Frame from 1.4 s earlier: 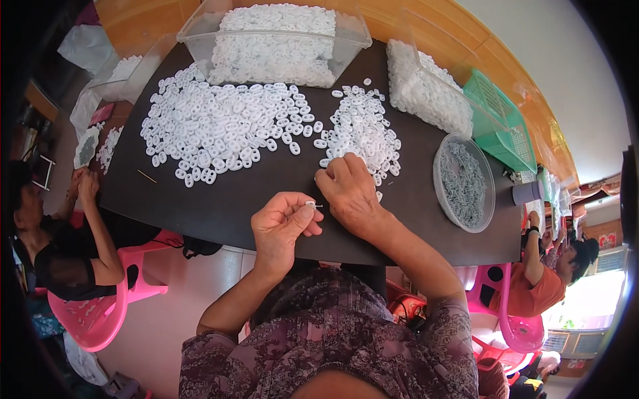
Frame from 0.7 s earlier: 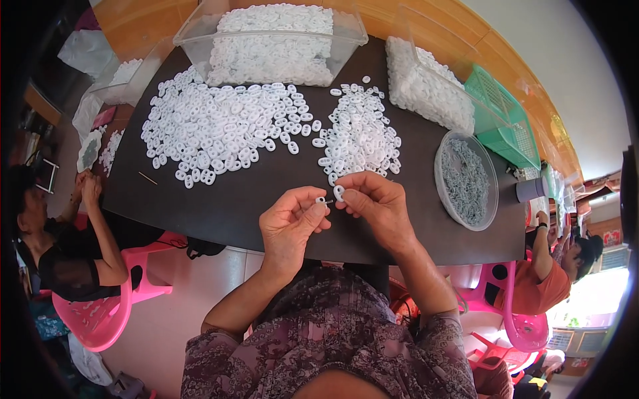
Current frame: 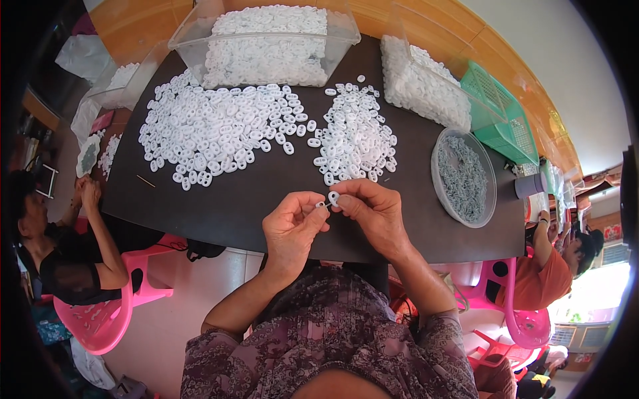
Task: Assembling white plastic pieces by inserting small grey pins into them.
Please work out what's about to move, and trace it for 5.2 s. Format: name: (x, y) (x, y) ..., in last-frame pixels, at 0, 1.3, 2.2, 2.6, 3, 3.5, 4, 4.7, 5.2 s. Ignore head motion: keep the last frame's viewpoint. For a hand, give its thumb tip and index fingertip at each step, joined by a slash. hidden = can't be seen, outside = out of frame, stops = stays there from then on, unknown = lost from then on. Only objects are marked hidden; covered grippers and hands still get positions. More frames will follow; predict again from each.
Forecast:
white plastic inner piece: (321, 205) (328, 206) (334, 214) (335, 221) (332, 219) (335, 220) (344, 215) (344, 213) hidden
white oval plastic shell: (333, 198) (334, 203) (335, 211) (336, 218) (333, 217) (337, 219) (345, 214) (345, 212) hidden
left hand: (324, 207)/(323, 198) (332, 210)/(331, 192) (327, 213)/(331, 195) (330, 222)/(332, 207) (324, 221)/(327, 208) (324, 221)/(330, 211) (334, 216)/(337, 207) (332, 211)/(337, 197) (320, 196)/(323, 184)
right hand: (341, 199)/(334, 190) (344, 209)/(341, 195) (333, 226)/(339, 202) (332, 228)/(341, 208) (329, 228)/(339, 208) (337, 222)/(343, 210) (342, 216)/(353, 208) (342, 214)/(354, 206) (490, 67)/(491, 62)

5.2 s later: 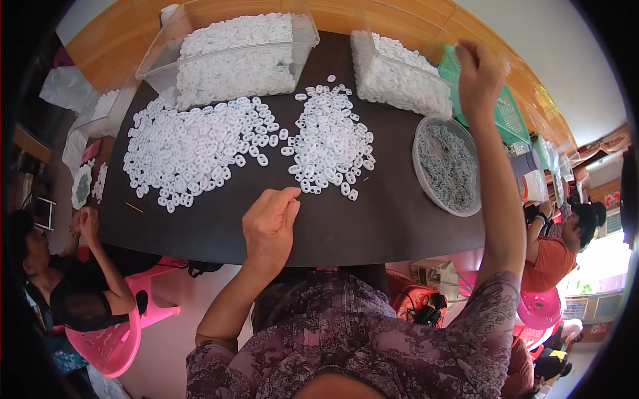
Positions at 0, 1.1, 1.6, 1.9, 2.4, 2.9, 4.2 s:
small grey pin: (365, 179) hidden hidden hidden (358, 207) hidden (332, 227)
white plastic inner piece: hidden hidden (322, 205) hidden hidden hidden (327, 227)
left hand: (296, 204)/(298, 192) (308, 204)/(311, 201) (311, 201)/(310, 202) (325, 207)/(321, 208) (328, 219)/(328, 219) (331, 214)/(332, 209) (328, 226)/(328, 227)
right hand: (460, 47)/(461, 43) (370, 179)/(371, 179) (376, 185)/(378, 183) (378, 196)/(379, 193) (362, 209)/(364, 202) (362, 215)/(365, 208) (338, 232)/(338, 224)

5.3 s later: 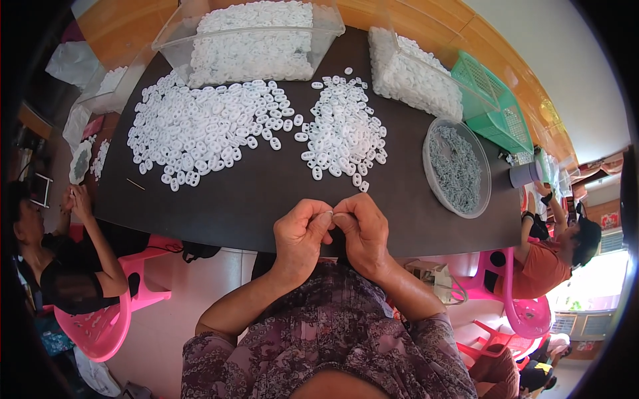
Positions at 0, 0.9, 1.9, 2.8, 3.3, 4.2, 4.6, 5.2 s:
small grey pin: (332, 213) (300, 200) (303, 198) (323, 207) hidden hidden hidden hidden
white plastic inner piece: (329, 212) (292, 200) (296, 198) (317, 208) (321, 209) (328, 208) (334, 213) (334, 213)
white oval plastic shell: hidden (317, 189) (329, 195) (329, 201) (328, 206) (331, 208) stops
left hand: (330, 214)/(332, 213) (290, 199)/(293, 198) (293, 198)/(297, 189) (319, 212)/(320, 202) (322, 213)/(321, 200) (325, 211)/(327, 194) (325, 207)/(328, 196) (327, 215)/(328, 198)
right hand: (337, 217)/(338, 213) (330, 193)/(324, 185) (329, 201)/(333, 192) (336, 202)/(331, 191) (336, 208)/(331, 197) (334, 222)/(334, 199) (333, 222)/(340, 197) (332, 220)/(342, 198)

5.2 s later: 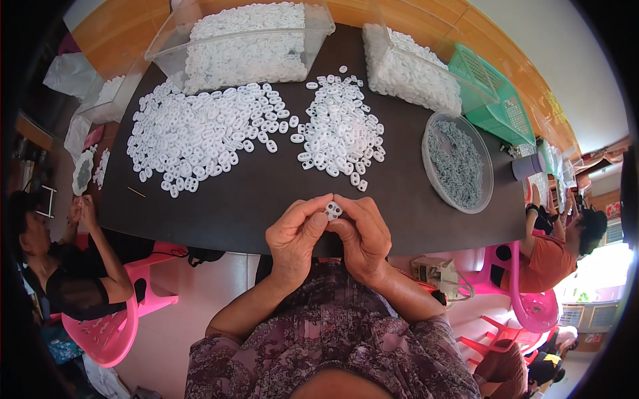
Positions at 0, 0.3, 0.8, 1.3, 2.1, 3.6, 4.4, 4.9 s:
white plastic inner piece: (332, 213) (329, 217) (324, 216) (326, 220) (327, 229) hidden hidden hidden
white oval plastic shell: (333, 208) (330, 213) (325, 214) (327, 218) (328, 228) hidden hidden hidden
left hand: (325, 215)/(326, 198) (322, 219)/(325, 203) (316, 218)/(317, 207) (316, 220)/(319, 204) (321, 233)/(322, 217) (280, 173)/(288, 155) (286, 146)/(293, 142) (317, 147)/(320, 126)
right hand: (331, 221)/(339, 197) (326, 222)/(335, 200) (322, 223)/(330, 202) (322, 230)/(332, 209) (324, 229)/(333, 218) (428, 84)/(429, 75) (411, 165)/(411, 154) (416, 188)/(417, 178)

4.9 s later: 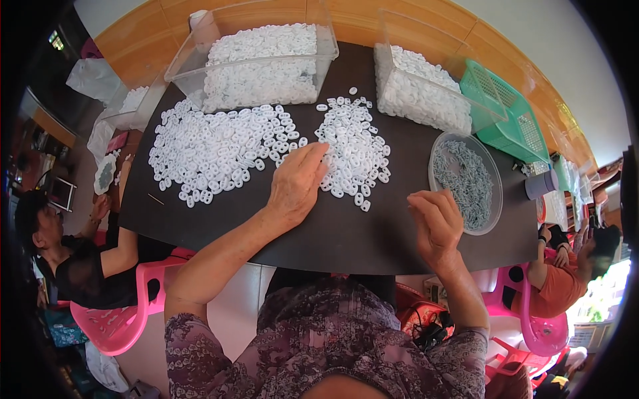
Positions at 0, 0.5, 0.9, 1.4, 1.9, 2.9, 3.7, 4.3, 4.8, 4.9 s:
white plastic inner piece: hidden hidden hidden hidden (374, 209) (357, 229) (359, 237) (350, 240) stops
left hand: (322, 167)/(325, 147) (349, 174)/(333, 139) (358, 174)/(347, 143) (331, 197)/(334, 179) (363, 248)/(368, 230) (352, 228)/(353, 226) (358, 241)/(360, 229) (351, 240)/(352, 237) stops
right hand: (417, 208)/(416, 199) (409, 224)/(411, 215) (393, 222)/(393, 211) (374, 219)/(372, 213) (381, 210)/(380, 205) (360, 237)/(359, 235) (366, 245)/(367, 239) (441, 182)/(440, 178) stops

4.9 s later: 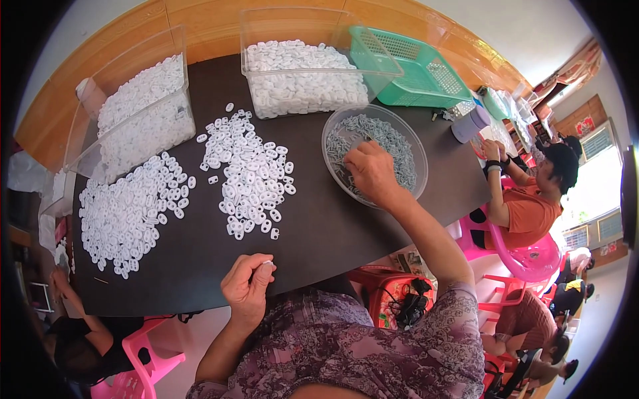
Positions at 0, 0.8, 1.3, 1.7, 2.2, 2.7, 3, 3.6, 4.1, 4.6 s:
white plastic inner piece: (268, 262) (269, 262) (261, 252) (259, 257) (259, 259) (258, 261) (253, 259) (240, 258) stops
small grey pin: hidden (351, 164) (291, 238) (266, 255) (263, 260) (261, 259) (256, 258) (246, 256) (243, 251) (244, 251)
left hand: (270, 263)/(269, 258) (270, 264)/(270, 258) (259, 254)/(264, 246) (258, 259)/(263, 252) (260, 260)/(262, 256) (258, 261)/(258, 258) (254, 261)/(255, 254) (237, 261)/(242, 250) stops
right hand: (350, 164)/(350, 162) (357, 162)/(358, 159) (300, 235)/(296, 229) (273, 256)/(269, 248) (270, 261)/(267, 253) (266, 260)/(264, 254) (262, 258)/(261, 251) (250, 224)/(243, 217) (252, 239)/(244, 233) (252, 243)/(246, 235)

